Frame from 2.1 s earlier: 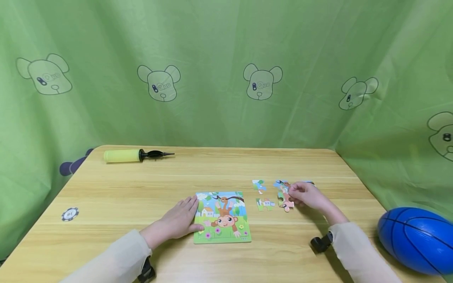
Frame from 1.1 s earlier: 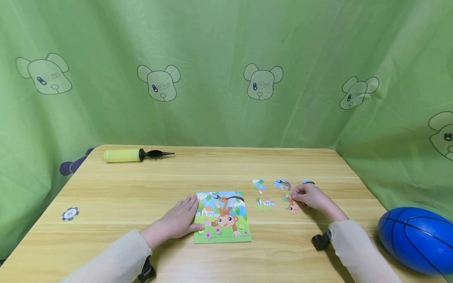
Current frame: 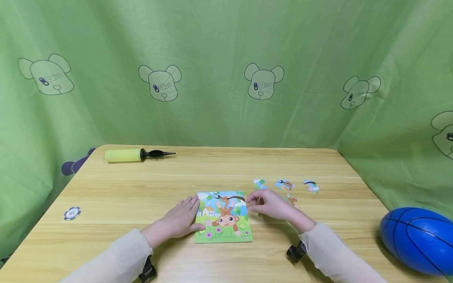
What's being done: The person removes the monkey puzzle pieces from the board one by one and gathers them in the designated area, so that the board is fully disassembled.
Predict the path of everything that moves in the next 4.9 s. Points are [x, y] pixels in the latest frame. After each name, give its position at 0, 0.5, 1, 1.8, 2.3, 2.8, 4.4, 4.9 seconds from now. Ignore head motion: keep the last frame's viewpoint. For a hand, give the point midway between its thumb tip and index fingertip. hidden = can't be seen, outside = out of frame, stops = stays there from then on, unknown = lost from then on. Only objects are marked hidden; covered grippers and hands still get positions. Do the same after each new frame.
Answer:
puzzle piece with monkey ear and leaf: [239, 211] [239, 211] [238, 211] [235, 212] [235, 211] [249, 201] [320, 204] [321, 204]
right hand: [259, 206] [249, 212] [247, 212] [247, 212] [249, 206] [267, 195] [335, 195] [328, 187]

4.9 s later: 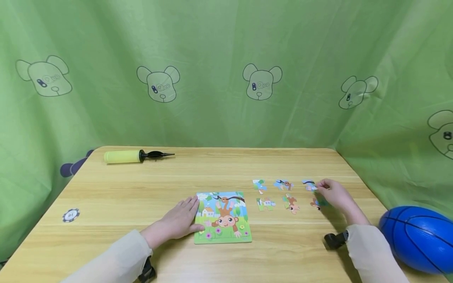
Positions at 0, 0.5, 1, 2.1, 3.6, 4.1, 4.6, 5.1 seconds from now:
corner puzzle piece with yellow flower: [207, 230] [207, 230] [207, 230] [207, 230] [210, 223] [224, 224] [261, 225] [274, 232]
right hand: [326, 186] [287, 184] [247, 206] [219, 226] [221, 217] [238, 212] [272, 214] [283, 220]

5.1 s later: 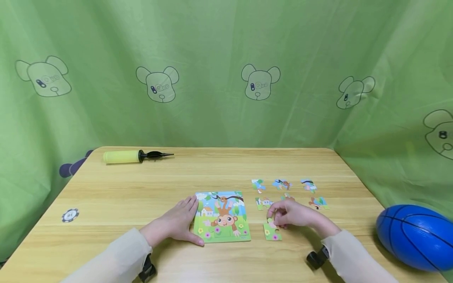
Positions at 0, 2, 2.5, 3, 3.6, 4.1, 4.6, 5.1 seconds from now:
edge puzzle piece with pink flower and grass: [223, 231] [223, 231] [223, 231] [223, 230] [221, 229] [227, 225] [256, 215] [285, 221]
right hand: [282, 219] [239, 222] [238, 225] [238, 224] [240, 221] [245, 217] [270, 208] [300, 212]

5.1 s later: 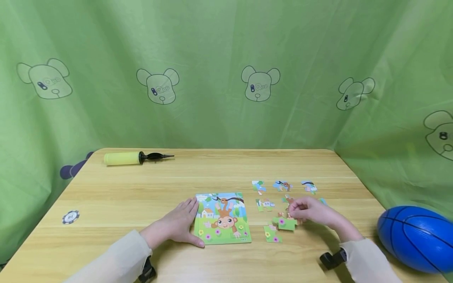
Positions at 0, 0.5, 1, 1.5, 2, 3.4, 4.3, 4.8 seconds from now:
edge puzzle piece with pink flower and grass: [285, 222] [302, 232] stops
right hand: [300, 213] [314, 221] [314, 222] [307, 217] [275, 213] [248, 221] [250, 217] [250, 216]

